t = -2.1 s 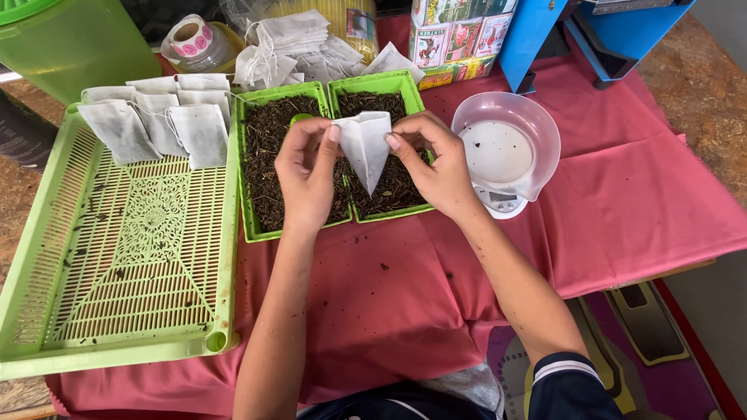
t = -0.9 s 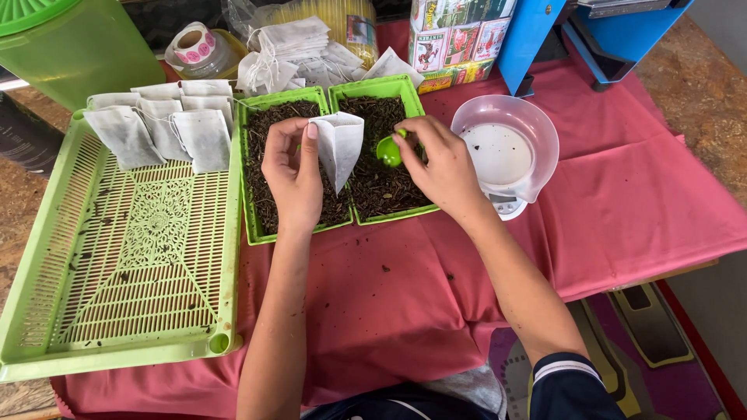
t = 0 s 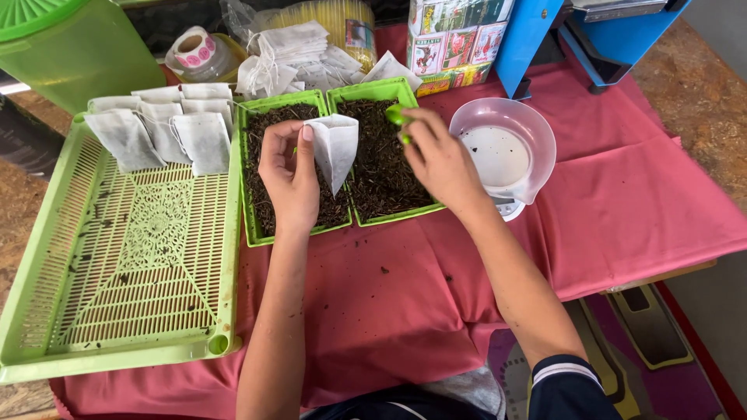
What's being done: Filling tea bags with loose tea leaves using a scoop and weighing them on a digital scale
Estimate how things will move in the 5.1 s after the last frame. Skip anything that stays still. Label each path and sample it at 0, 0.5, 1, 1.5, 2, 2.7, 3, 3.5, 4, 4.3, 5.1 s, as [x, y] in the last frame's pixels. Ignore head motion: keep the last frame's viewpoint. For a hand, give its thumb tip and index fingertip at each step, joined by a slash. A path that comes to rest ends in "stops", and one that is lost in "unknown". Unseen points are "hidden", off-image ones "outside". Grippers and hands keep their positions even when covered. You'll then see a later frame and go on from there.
white tea bag: [334, 148] [336, 149] [359, 153] [373, 151] [372, 151] [369, 154] [369, 153] [367, 149] [366, 154] [370, 156] [372, 159]
green plastic scoop: [399, 119] [388, 148] [422, 110] [418, 102] [412, 100] [412, 105] [413, 105] [408, 135] [418, 129] [427, 106] [420, 107]
left hand: [302, 130]/[306, 125] [305, 131]/[308, 125] [338, 134]/[339, 129] [352, 128]/[354, 123] [349, 130]/[351, 126] [345, 130]/[347, 126] [344, 131]/[348, 127] [341, 130]/[347, 127] [341, 131]/[347, 126] [348, 135]/[354, 131] [350, 136]/[354, 132]
right hand: [405, 142]/[405, 138] [411, 132]/[414, 133] [467, 103]/[465, 108] [467, 103]/[464, 103] [461, 106]/[460, 101] [466, 111]/[466, 102] [467, 110]/[467, 101] [425, 119]/[422, 118] [455, 107]/[453, 104] [475, 94]/[473, 96] [464, 106]/[464, 100]

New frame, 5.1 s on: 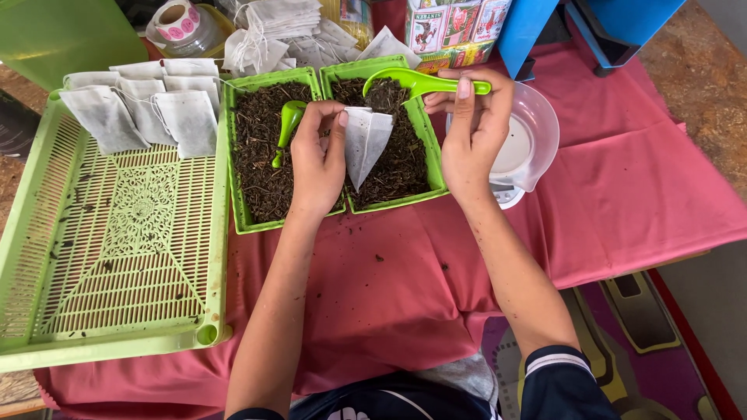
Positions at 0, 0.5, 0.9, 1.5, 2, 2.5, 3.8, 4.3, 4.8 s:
white tea bag: [365, 142] [365, 141] [366, 141] [362, 138] [375, 133] [381, 126] [371, 134] [369, 139] [373, 139]
green plastic scoop: [417, 83] [414, 85] [413, 84] [398, 85] stops
left hand: [342, 117]/[347, 113] [341, 116]/[346, 113] [340, 116]/[345, 113] [335, 114]/[340, 111] [341, 118]/[347, 109] [373, 131]/[349, 109] [340, 127]/[335, 126] [340, 124]/[344, 125] [357, 132]/[354, 134]
right hand: [465, 86]/[465, 79] [461, 91]/[465, 84] [463, 93]/[465, 86] [409, 107]/[423, 59] [391, 117]/[392, 110] [396, 111]/[408, 102] [403, 112]/[393, 107] [399, 115]/[391, 112] [395, 119]/[385, 114]

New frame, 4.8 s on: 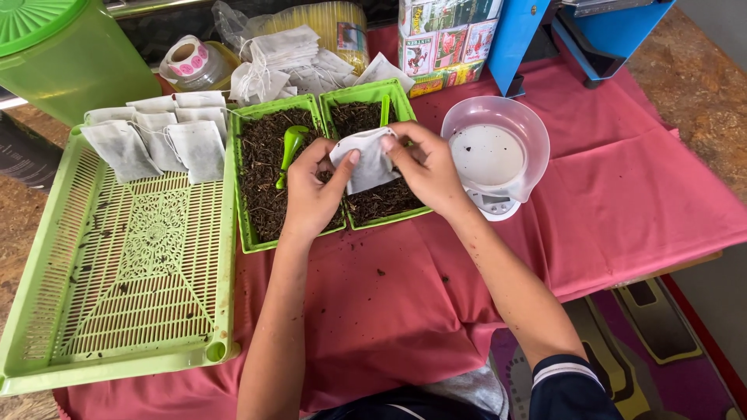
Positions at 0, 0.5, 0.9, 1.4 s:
white tea bag: [368, 160] [366, 161] [369, 163] [380, 144]
left hand: [352, 154]/[349, 156] [352, 151]/[353, 156] [356, 152]/[358, 158] [377, 168]/[367, 153]
right hand: [387, 140]/[378, 136] [371, 152]/[366, 143] [376, 147]/[373, 146] [393, 131]/[391, 128]

